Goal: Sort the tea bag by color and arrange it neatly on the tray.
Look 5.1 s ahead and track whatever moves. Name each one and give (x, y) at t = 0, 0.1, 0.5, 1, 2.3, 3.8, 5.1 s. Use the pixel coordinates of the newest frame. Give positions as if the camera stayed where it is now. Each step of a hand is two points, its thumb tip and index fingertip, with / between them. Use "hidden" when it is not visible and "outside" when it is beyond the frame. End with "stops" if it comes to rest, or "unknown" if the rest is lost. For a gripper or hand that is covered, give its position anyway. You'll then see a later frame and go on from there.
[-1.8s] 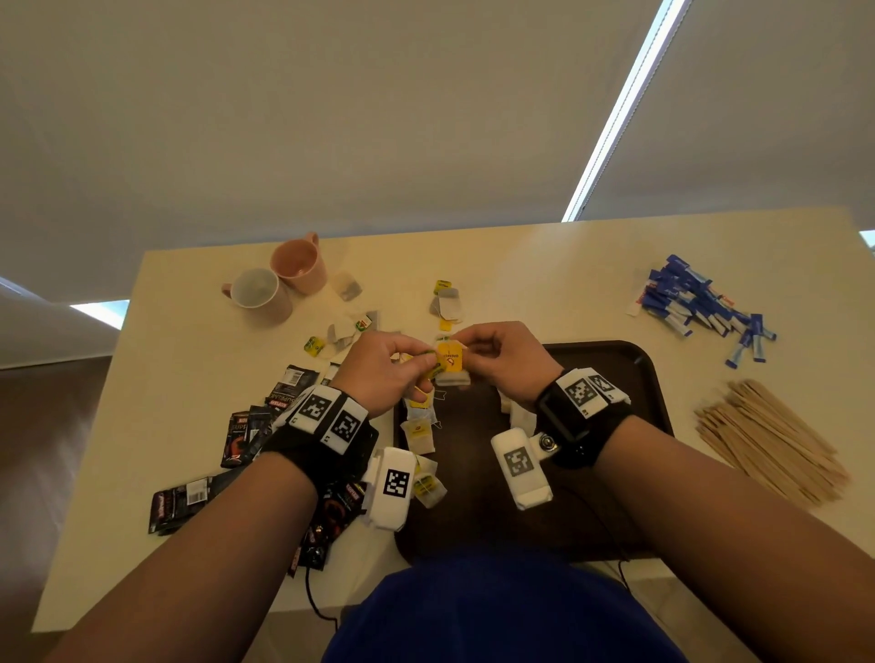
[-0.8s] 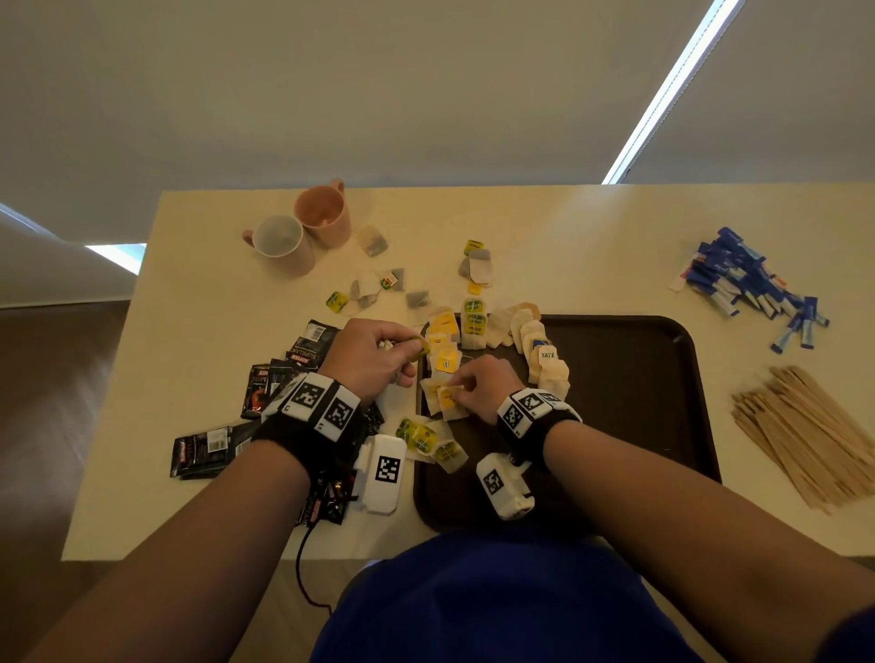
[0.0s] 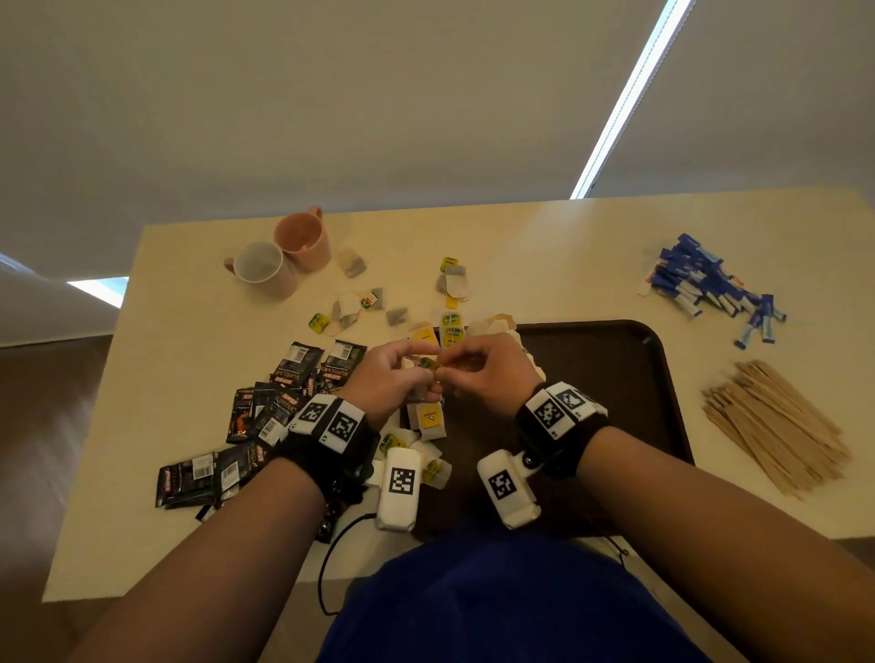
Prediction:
tea bag with green tag: (422, 373) (431, 373) (439, 359) (456, 360) (465, 351) (459, 349) (452, 357)
left hand: (427, 377)/(440, 354) (430, 375)/(445, 349) (455, 378)/(456, 334) (448, 357)/(451, 355) (456, 343)/(462, 337) (447, 328)/(453, 326) (426, 332)/(434, 327)
right hand: (438, 369)/(438, 361) (449, 362)/(448, 357) (477, 349)/(477, 342) (469, 335)/(468, 333) (473, 296)/(476, 299) (475, 345)/(479, 346) (463, 345)/(467, 347)

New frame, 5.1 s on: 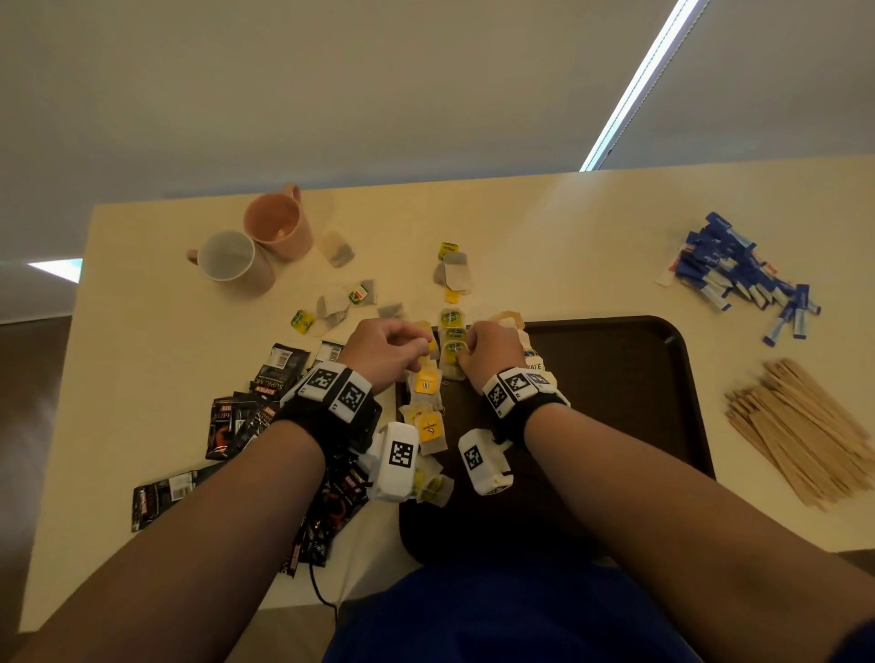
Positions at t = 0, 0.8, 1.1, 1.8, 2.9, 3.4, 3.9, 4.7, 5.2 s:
tea bag with green tag: (436, 488) (436, 488) (436, 488) (432, 490) (439, 492) (439, 471) (464, 407) (469, 378) (465, 379)
tea bag with green tag: (422, 473) (422, 473) (422, 473) (406, 483) (412, 491) (410, 474) stops
left hand: (425, 340)/(433, 336) (414, 346)/(422, 346) (410, 357)/(416, 354) (397, 484)/(383, 452) (437, 486)/(434, 454) (441, 451)/(435, 439) (455, 394)/(452, 390) (450, 347)/(452, 345) (457, 343)/(468, 336)
right hand: (465, 347)/(470, 348) (453, 365)/(470, 369) (459, 369)/(476, 374) (433, 501)/(403, 457) (444, 481)/(448, 468) (451, 463)/(447, 448) (459, 410)/(465, 388) (468, 376)/(477, 353) (469, 378)/(473, 364)

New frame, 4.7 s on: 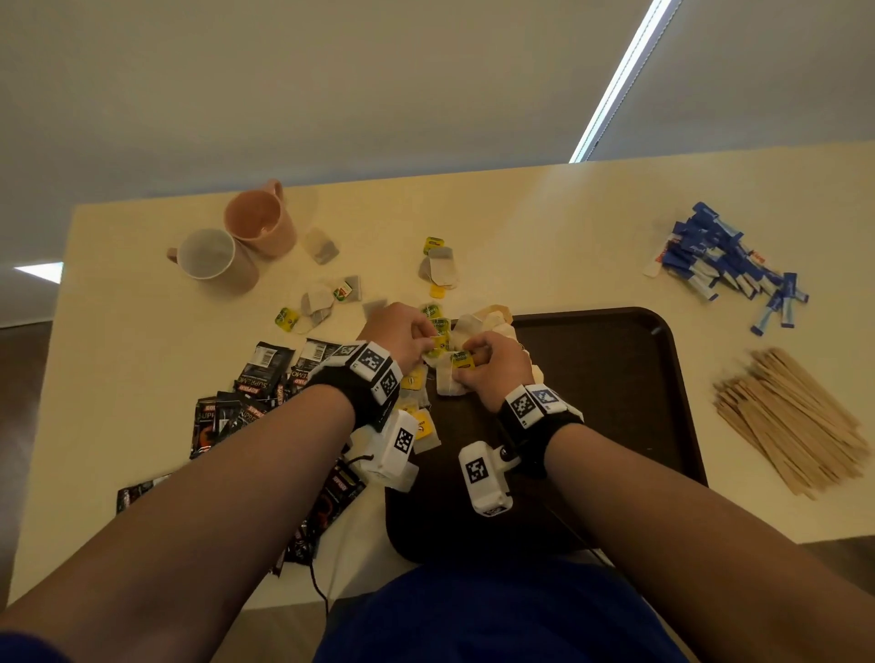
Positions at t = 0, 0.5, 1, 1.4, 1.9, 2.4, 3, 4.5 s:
tea bag with yellow tag: (424, 429) (424, 429) (424, 429) (424, 429) (424, 429) (424, 429) (417, 422) (414, 413)
left hand: (434, 342)/(437, 340) (442, 338)/(452, 331) (431, 359)/(434, 351) (434, 357)/(435, 349) (413, 343)/(414, 342) (384, 396)/(380, 389) (403, 402)/(399, 402) (379, 464)/(376, 449)
right hand: (454, 371)/(463, 348) (454, 373)/(459, 359) (438, 372)/(447, 352) (450, 356)/(454, 354) (447, 371)/(450, 367) (449, 371)/(453, 367) (421, 426)/(433, 424) (407, 468)/(412, 446)

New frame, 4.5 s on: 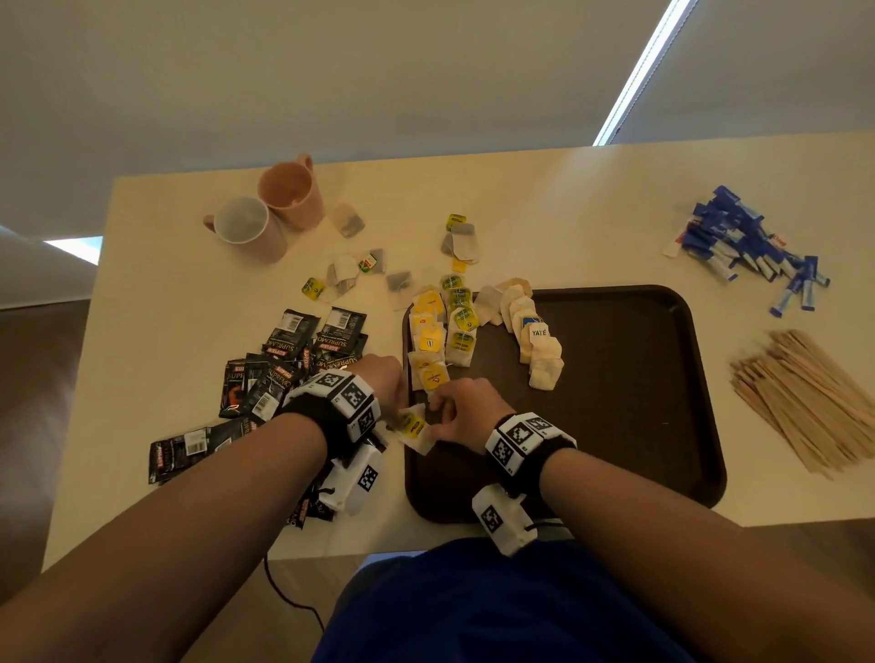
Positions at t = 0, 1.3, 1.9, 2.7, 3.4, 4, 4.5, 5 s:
tea bag with green tag: (414, 429) (435, 389) (431, 383) (428, 386) stops
bunch of tea bags: (355, 268) (355, 268) (355, 268) (355, 268) (355, 268) (354, 266) (377, 257) (359, 238)
left hand: (400, 425)/(398, 411) (423, 407)/(418, 399) (420, 388)/(414, 384) (416, 399)/(407, 388) (394, 357)/(402, 351) (355, 281)/(310, 275) (389, 270)/(366, 253) (352, 250)/(353, 242)
right hand: (427, 430)/(431, 411) (442, 409)/(452, 398) (448, 397)/(447, 397) (453, 385)/(447, 390) (477, 338)/(469, 320) (483, 349)/(479, 353) (489, 351)/(486, 354) (493, 342)/(491, 345)

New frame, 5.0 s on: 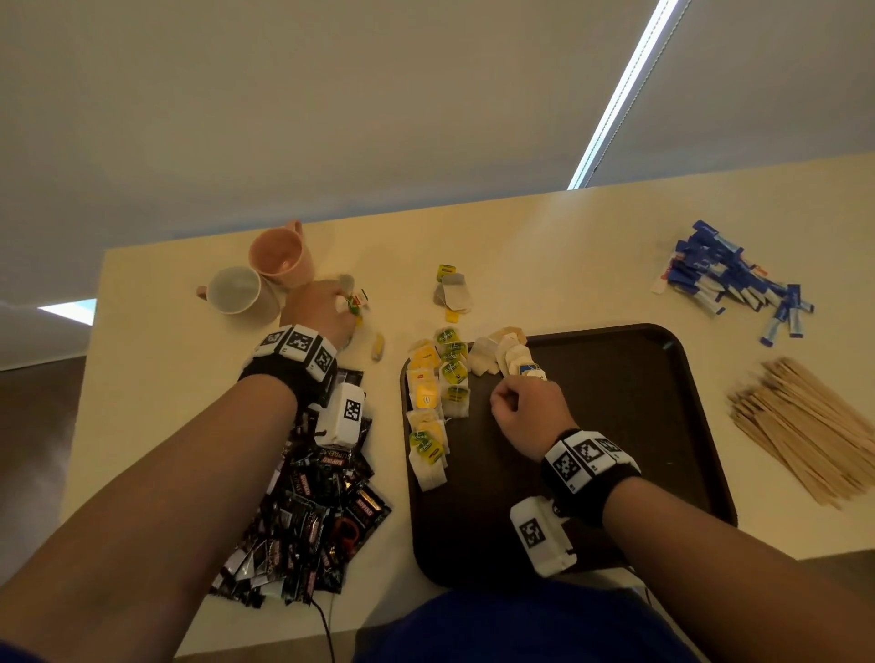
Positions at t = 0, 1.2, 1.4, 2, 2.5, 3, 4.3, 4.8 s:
bunch of tea bags: (353, 301) (431, 351) (437, 380) (428, 375) (414, 351) (438, 346) (412, 299) (432, 321)
tea bag with green tag: hidden (484, 386) (503, 368) (525, 339) (515, 345) (504, 323) (473, 281) (504, 303)
left hand: (347, 313)/(347, 304) (431, 350)/(434, 333) (434, 383)/(458, 359) (429, 353)/(437, 357) (427, 320)/(440, 332) (479, 313)/(486, 302) (450, 263)/(455, 274) (480, 288)/(486, 294)
right hand: (493, 396)/(491, 399) (484, 383)/(479, 387) (508, 372)/(502, 380) (527, 337)/(513, 329) (518, 337)/(512, 339) (507, 323)/(505, 317) (509, 376)/(508, 380) (500, 324)/(507, 290)

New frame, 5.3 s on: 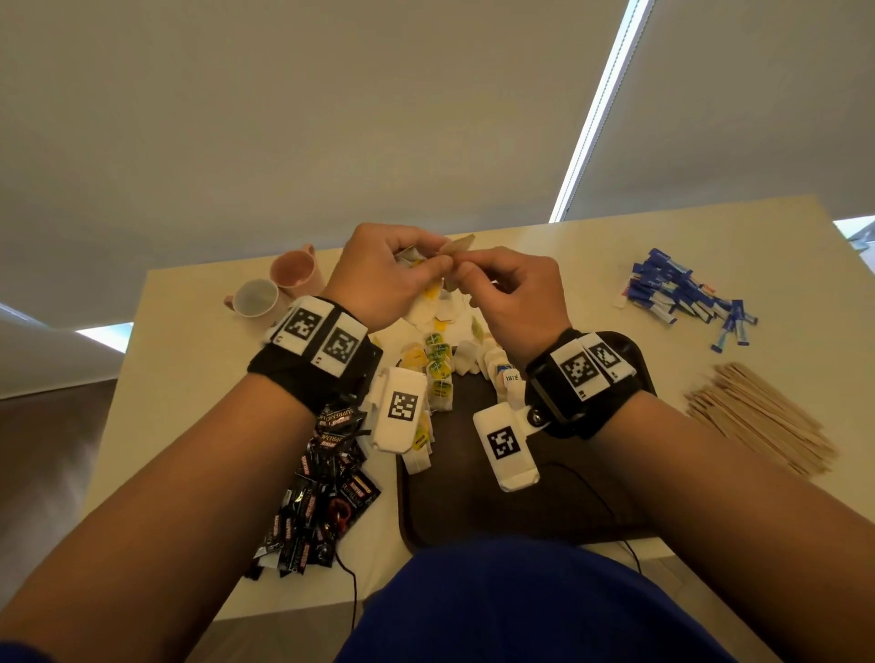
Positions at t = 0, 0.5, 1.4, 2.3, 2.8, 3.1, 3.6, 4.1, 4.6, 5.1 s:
bunch of tea bags: (422, 293) (418, 293) (412, 279) (418, 328) (417, 361) (406, 344) (411, 343) (409, 347) stops
tea bag with green tag: (455, 254) (457, 278) (450, 255) (468, 314) (457, 332) (451, 328) (457, 325) (451, 324) (447, 328) (449, 411)
left hand: (447, 256)/(451, 242) (443, 252)/(448, 250) (437, 233)/(436, 236) (451, 292)/(453, 292) (441, 314)/(442, 317) (431, 306)/(431, 310) (440, 305)/(442, 305) (434, 308)/(434, 307) (429, 312)/(431, 307) (423, 320)/(423, 321)
right hand: (462, 263)/(451, 261) (454, 283)/(456, 284) (452, 357)/(436, 345) (465, 324)/(457, 337) (452, 271)/(442, 264) (471, 319)/(462, 305) (473, 319)/(473, 294) (459, 318)/(454, 309) (454, 321)/(454, 319) (451, 404)/(453, 403)

